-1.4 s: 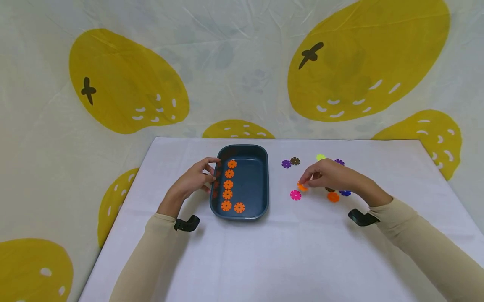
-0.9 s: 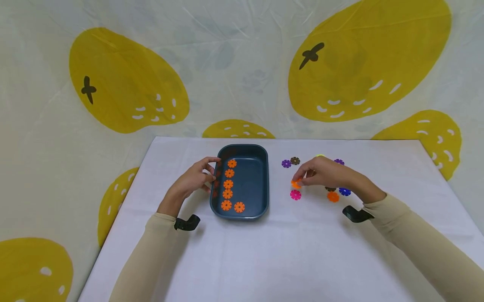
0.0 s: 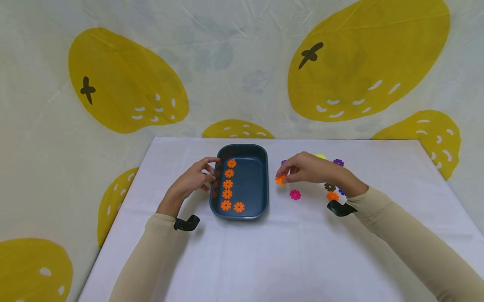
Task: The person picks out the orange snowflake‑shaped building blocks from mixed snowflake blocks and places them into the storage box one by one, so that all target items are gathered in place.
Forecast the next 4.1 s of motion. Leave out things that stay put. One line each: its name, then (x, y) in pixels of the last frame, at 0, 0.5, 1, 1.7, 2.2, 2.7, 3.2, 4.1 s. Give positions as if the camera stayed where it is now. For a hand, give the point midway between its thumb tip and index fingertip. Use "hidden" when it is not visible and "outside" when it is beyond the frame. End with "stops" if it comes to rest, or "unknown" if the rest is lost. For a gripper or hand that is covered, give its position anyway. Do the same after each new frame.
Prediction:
orange snowflake block: (281, 180) (272, 180) (265, 181) (256, 184) (249, 186) (245, 188) (242, 191) (241, 193)
right hand: (286, 180) (277, 181) (271, 183) (261, 186) (255, 186) (249, 188) (247, 191) (245, 194)

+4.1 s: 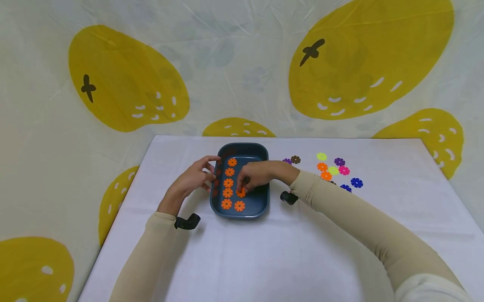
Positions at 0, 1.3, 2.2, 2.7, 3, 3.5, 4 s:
right hand: (246, 192) (258, 180) (298, 182) (316, 188) (324, 193) (334, 197) (340, 196)

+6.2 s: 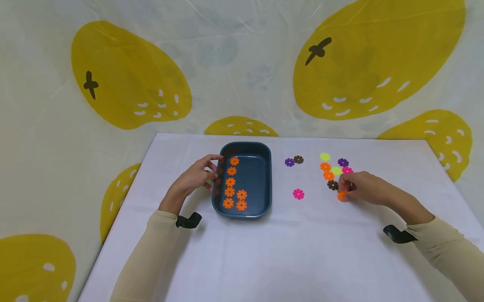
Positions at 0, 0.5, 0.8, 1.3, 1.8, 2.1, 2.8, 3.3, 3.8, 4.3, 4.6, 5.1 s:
orange snowflake block: (343, 195) (335, 194) (329, 189) (322, 182) (313, 177) (305, 175) (292, 170) (284, 168) (274, 169) (265, 169) (260, 170) (253, 172)
right hand: (348, 197) (340, 194) (334, 191) (330, 184) (320, 180) (313, 178) (299, 172) (289, 170) (280, 170) (271, 169) (265, 170) (257, 173)

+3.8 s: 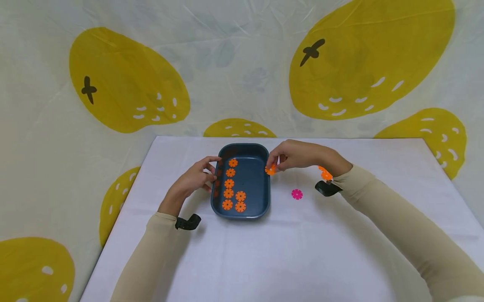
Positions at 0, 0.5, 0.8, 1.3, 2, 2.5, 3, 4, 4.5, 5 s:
orange snowflake block: (271, 169) (262, 170) (257, 171) (250, 174) (245, 178) (244, 182) (241, 183) stops
right hand: (277, 171) (268, 170) (262, 171) (255, 174) (249, 178) (248, 183) (246, 185) (251, 173) (269, 166) (289, 167)

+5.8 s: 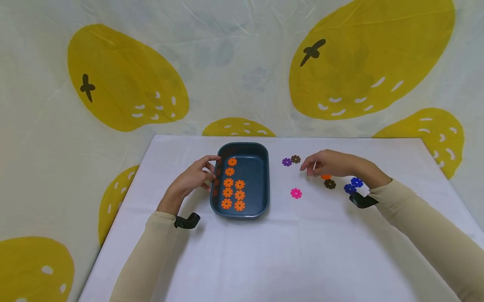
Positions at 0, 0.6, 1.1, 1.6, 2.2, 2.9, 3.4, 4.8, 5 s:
orange snowflake block: (326, 176) (326, 176) (326, 176) (326, 176) (325, 174) (325, 174) (325, 175) (319, 172) (314, 170)
right hand: (312, 175) (323, 178) (329, 177) (332, 176) (332, 175) (331, 176) (333, 175) (326, 172) (323, 170)

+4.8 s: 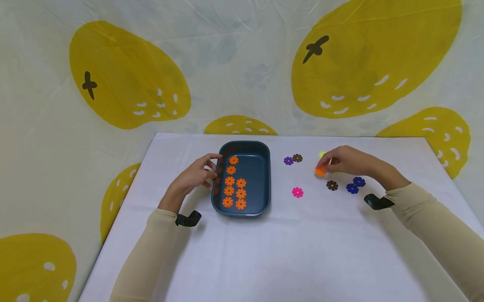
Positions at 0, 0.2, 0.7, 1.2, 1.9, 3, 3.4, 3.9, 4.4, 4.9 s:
orange snowflake block: (321, 171) (316, 169) (303, 163) (290, 160) (275, 161) (259, 164) (254, 165) (250, 166) (246, 167) (243, 167)
right hand: (328, 171) (325, 169) (310, 163) (297, 161) (280, 160) (264, 164) (259, 164) (254, 166) (250, 168) (247, 169)

